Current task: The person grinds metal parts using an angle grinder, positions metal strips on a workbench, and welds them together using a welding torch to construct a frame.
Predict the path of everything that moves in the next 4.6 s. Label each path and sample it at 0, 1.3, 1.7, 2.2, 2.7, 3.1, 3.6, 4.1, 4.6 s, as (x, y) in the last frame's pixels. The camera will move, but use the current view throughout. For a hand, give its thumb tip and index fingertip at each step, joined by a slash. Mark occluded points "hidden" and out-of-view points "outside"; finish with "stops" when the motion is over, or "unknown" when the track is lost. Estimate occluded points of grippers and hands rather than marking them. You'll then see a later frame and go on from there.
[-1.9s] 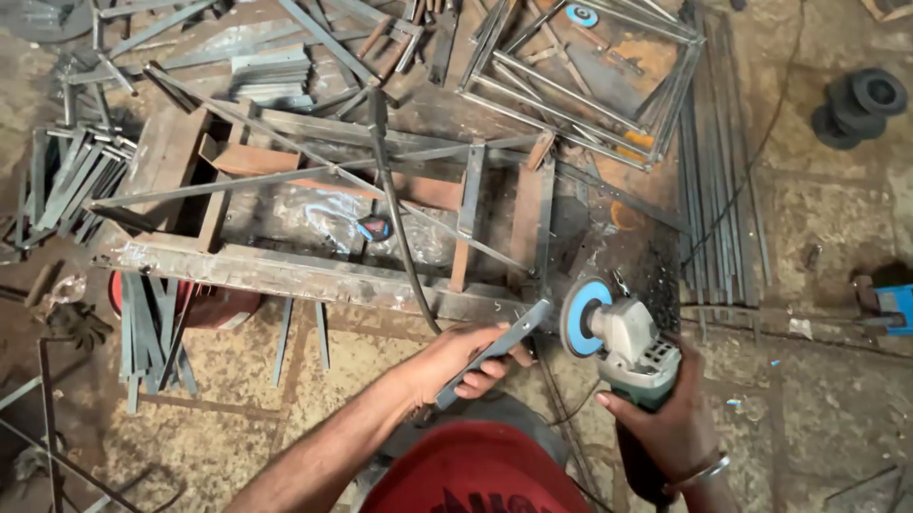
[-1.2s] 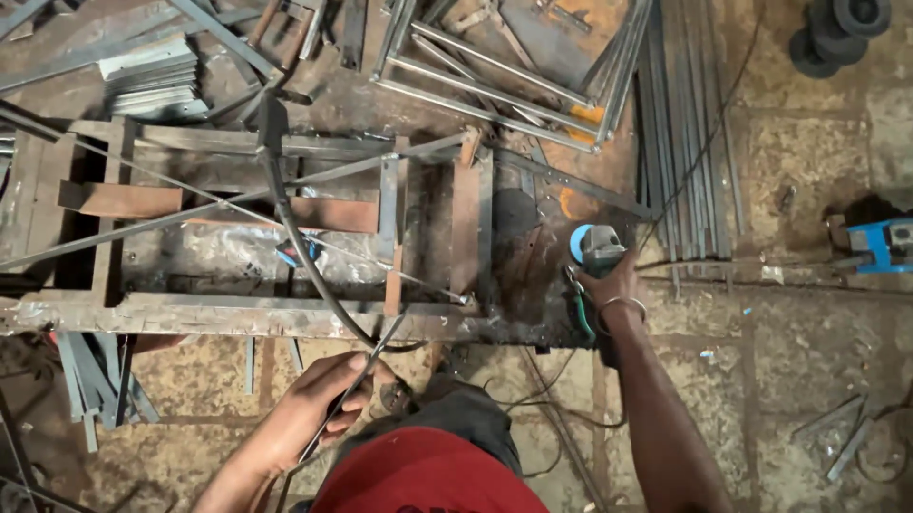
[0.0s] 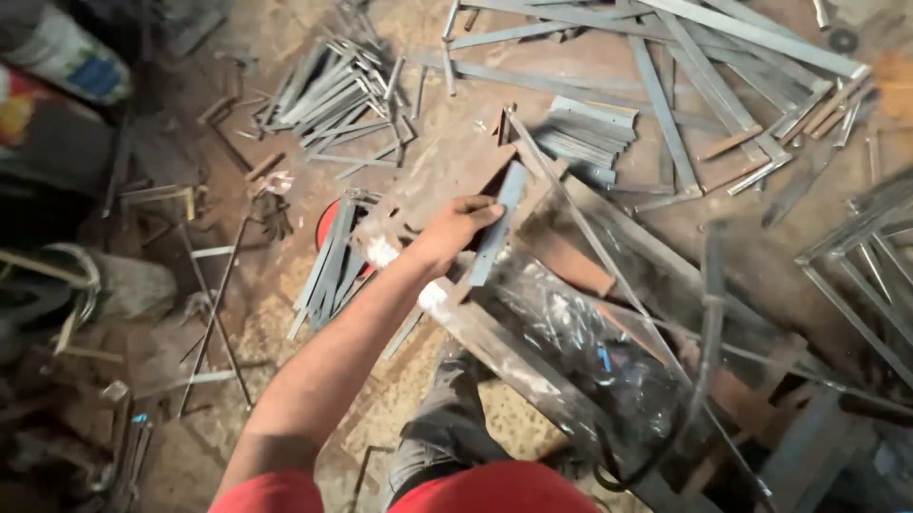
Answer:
flat steel strip with holes: (496, 224) (522, 250) (522, 247) (521, 249) (523, 250) (529, 250) (536, 254) (533, 249) (531, 247)
left hand: (497, 204)/(503, 204) (533, 244)/(536, 246) (531, 240)/(531, 252) (532, 241)/(531, 257) (533, 242)/(529, 260) (538, 244)/(531, 252) (545, 244)/(548, 237) (546, 238)/(552, 255) (545, 240)/(554, 247)
right hand: (755, 472)/(795, 474) (518, 291)/(527, 288) (496, 306)/(506, 299) (492, 310)/(504, 304) (492, 315)/(504, 309) (492, 315)/(502, 315) (490, 317)/(503, 316) (493, 312)/(504, 315) (574, 217)/(590, 209)

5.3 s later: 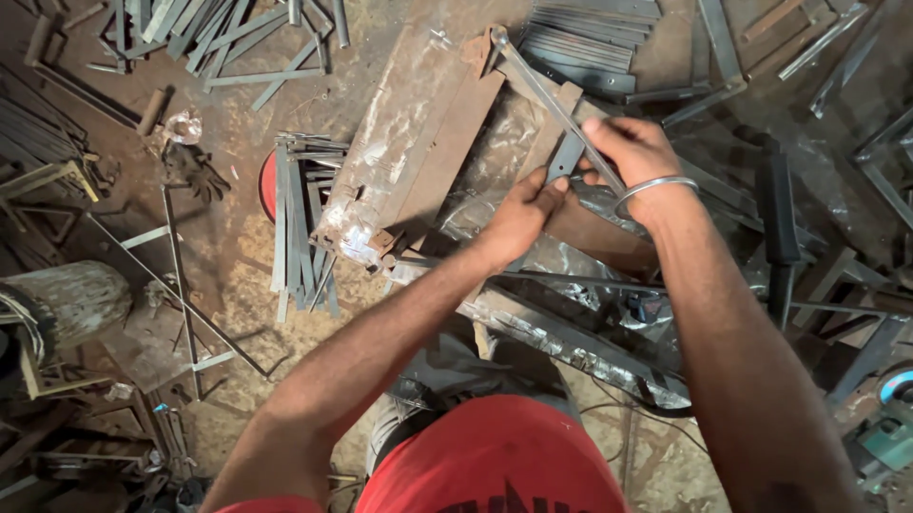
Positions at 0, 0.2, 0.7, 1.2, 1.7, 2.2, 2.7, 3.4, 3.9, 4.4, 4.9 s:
flat steel strip with holes: hidden hidden hidden (587, 85) (587, 85) (587, 85) (594, 83) (654, 120) (611, 186) (618, 187) (626, 190)
left hand: (564, 185)/(572, 181) (557, 173)/(570, 187) (581, 201)/(576, 190) (577, 208)/(575, 187) (576, 210)/(571, 194) (577, 207)/(572, 190) (575, 200)/(567, 190) (571, 194)/(563, 188) stops
right hand: (591, 124)/(583, 136) (632, 111)/(618, 109) (644, 206)/(659, 183) (587, 144)/(585, 148) (586, 144)/(583, 146) (612, 123)/(602, 127) (607, 104)/(614, 81) (660, 173)/(669, 169) (625, 236)/(636, 225) (629, 237)/(640, 226) (633, 239)/(643, 228)

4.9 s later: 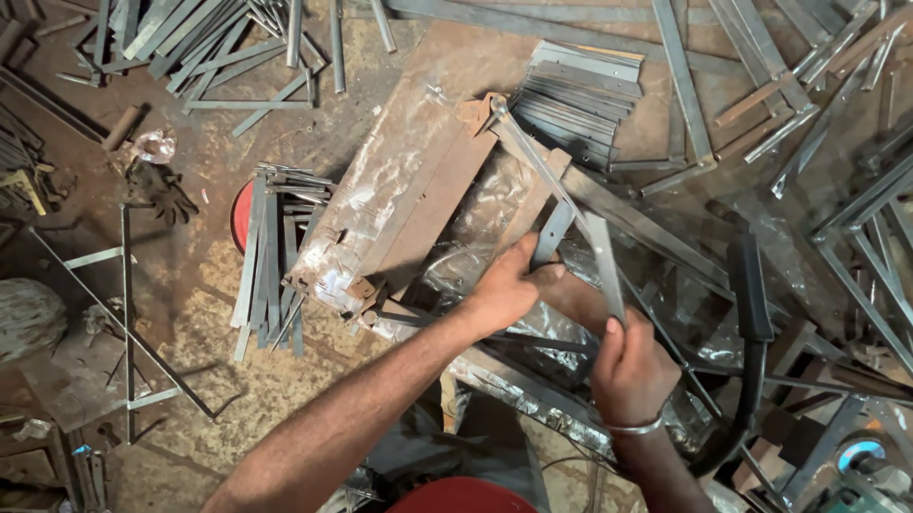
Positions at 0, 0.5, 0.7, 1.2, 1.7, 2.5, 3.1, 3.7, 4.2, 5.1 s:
flat steel strip with holes: (606, 271) (628, 215) (614, 159) (582, 147) stops
black welding torch: (747, 278) (747, 278) (747, 278) (747, 278) (747, 278) (747, 278) (747, 278) (747, 278) (766, 253) (666, 332)
right hand: (612, 319)/(621, 308) (653, 256)/(647, 250) (630, 173)/(628, 175) (574, 206)/(578, 211) (575, 201)/(575, 208) (655, 195)/(668, 199) (690, 243)/(742, 204) (588, 187)/(585, 200) (713, 277)/(736, 277) (678, 356)/(669, 373)

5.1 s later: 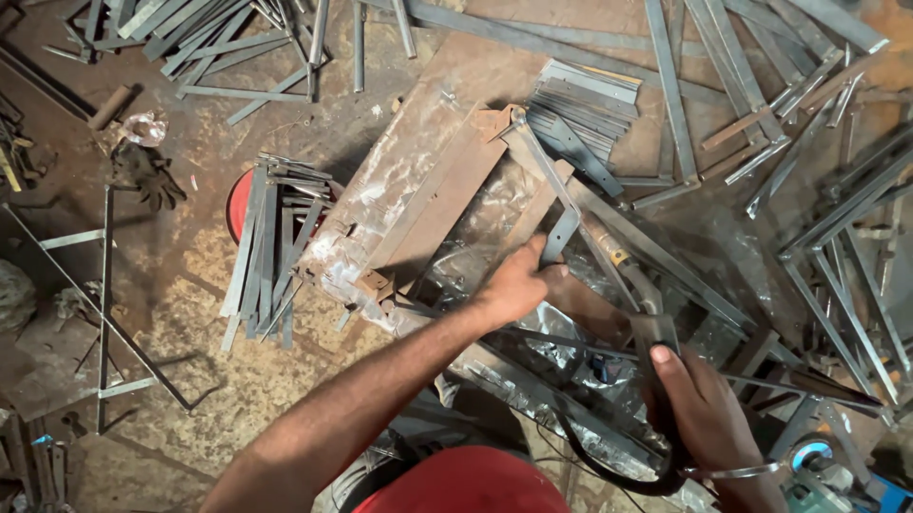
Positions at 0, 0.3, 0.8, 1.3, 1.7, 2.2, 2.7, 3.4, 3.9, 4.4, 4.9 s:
flat steel strip with holes: (549, 256) (548, 255) (554, 260) (550, 258) (547, 256) (543, 257) (540, 258) (538, 249) (534, 264) (531, 265) (541, 260)
black welding torch: (652, 325) (650, 324) (645, 321) (642, 319) (651, 322) (644, 321) (640, 324) (696, 283) (682, 295) stops
left hand: (563, 269)/(555, 259) (562, 271)/(553, 262) (564, 275)/(554, 266) (566, 274)/(555, 260) (559, 269)/(547, 259) (562, 263)/(547, 235) (559, 266)/(559, 257) (556, 262)/(554, 253) (550, 235)/(555, 258) (582, 232)/(560, 274) (588, 251)/(559, 270)
right hand: (661, 349)/(652, 368) (661, 351)/(649, 353) (652, 345)/(634, 357) (652, 345)/(632, 351) (661, 349)/(650, 364) (654, 348)/(645, 372) (653, 352)/(644, 369) (680, 269)/(713, 258) (526, 321)/(531, 308) (518, 320)/(520, 319) (520, 331)/(529, 323)

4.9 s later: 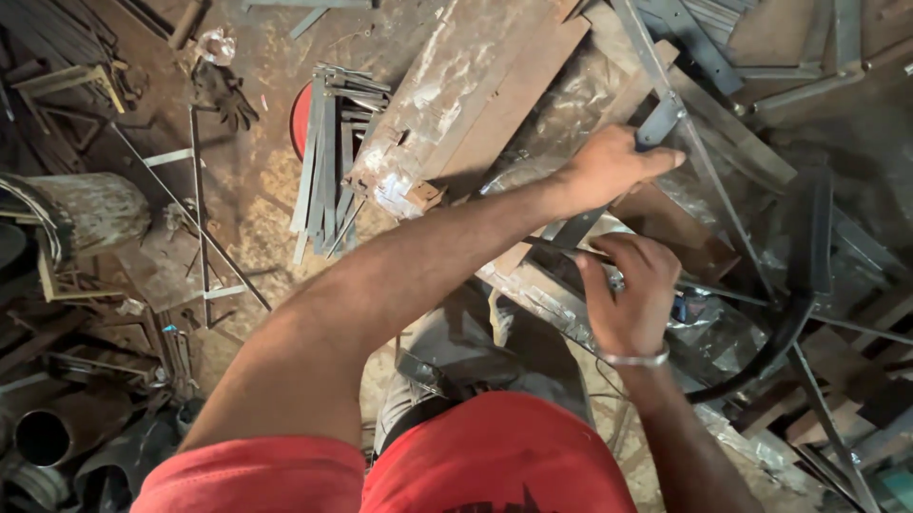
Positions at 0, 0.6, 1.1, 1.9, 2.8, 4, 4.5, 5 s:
black welding torch: (812, 221) (812, 221) (812, 221) (812, 221) (812, 221) (715, 387) (642, 370) (626, 361)
left hand: (681, 159)/(638, 184) (673, 144)/(634, 180) (675, 149)/(633, 184) (670, 149)/(633, 185) (665, 153)/(631, 185) stops
right hand: (583, 256)/(595, 247) (566, 241)/(551, 252) (563, 246)/(549, 254) (560, 249)/(547, 258) (559, 248)/(543, 260) (733, 465)/(714, 432) (671, 440)/(661, 405) (653, 445)/(638, 407)

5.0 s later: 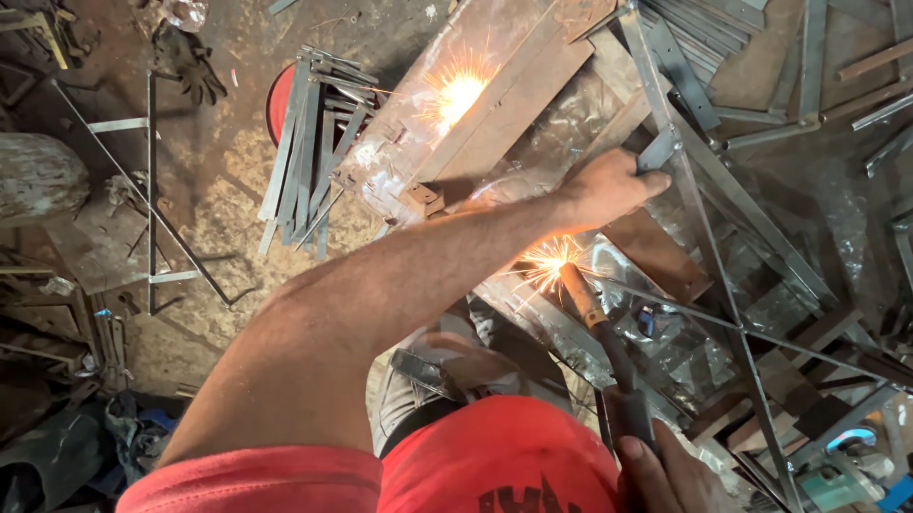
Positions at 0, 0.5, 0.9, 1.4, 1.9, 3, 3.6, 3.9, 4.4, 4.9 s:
flat steel strip with holes: (618, 195) (613, 201) (614, 198) (616, 196) (621, 192) (616, 189) (606, 166) (584, 149) stops
black welding torch: (623, 382) (638, 398) (626, 387) (626, 379) (616, 381) (626, 376) (678, 374) (675, 373) (671, 363) (655, 326)
left hand: (668, 180)/(635, 204) (665, 185)/(625, 210) (667, 180)/(636, 200) (667, 180)/(638, 200) (670, 177)/(635, 200) (667, 171)/(650, 175) (670, 136)/(640, 161) (534, 212)/(525, 135) (487, 235)/(512, 177) (589, 371)/(576, 334)
right hand: (629, 456)/(626, 425) (648, 457)/(642, 430) (637, 454)/(635, 425) (629, 449)/(629, 425) (625, 437)/(619, 400) (630, 439)/(624, 388) (678, 441)/(667, 400) (685, 427)/(670, 410) (684, 421)/(679, 391) (669, 380)/(655, 380)

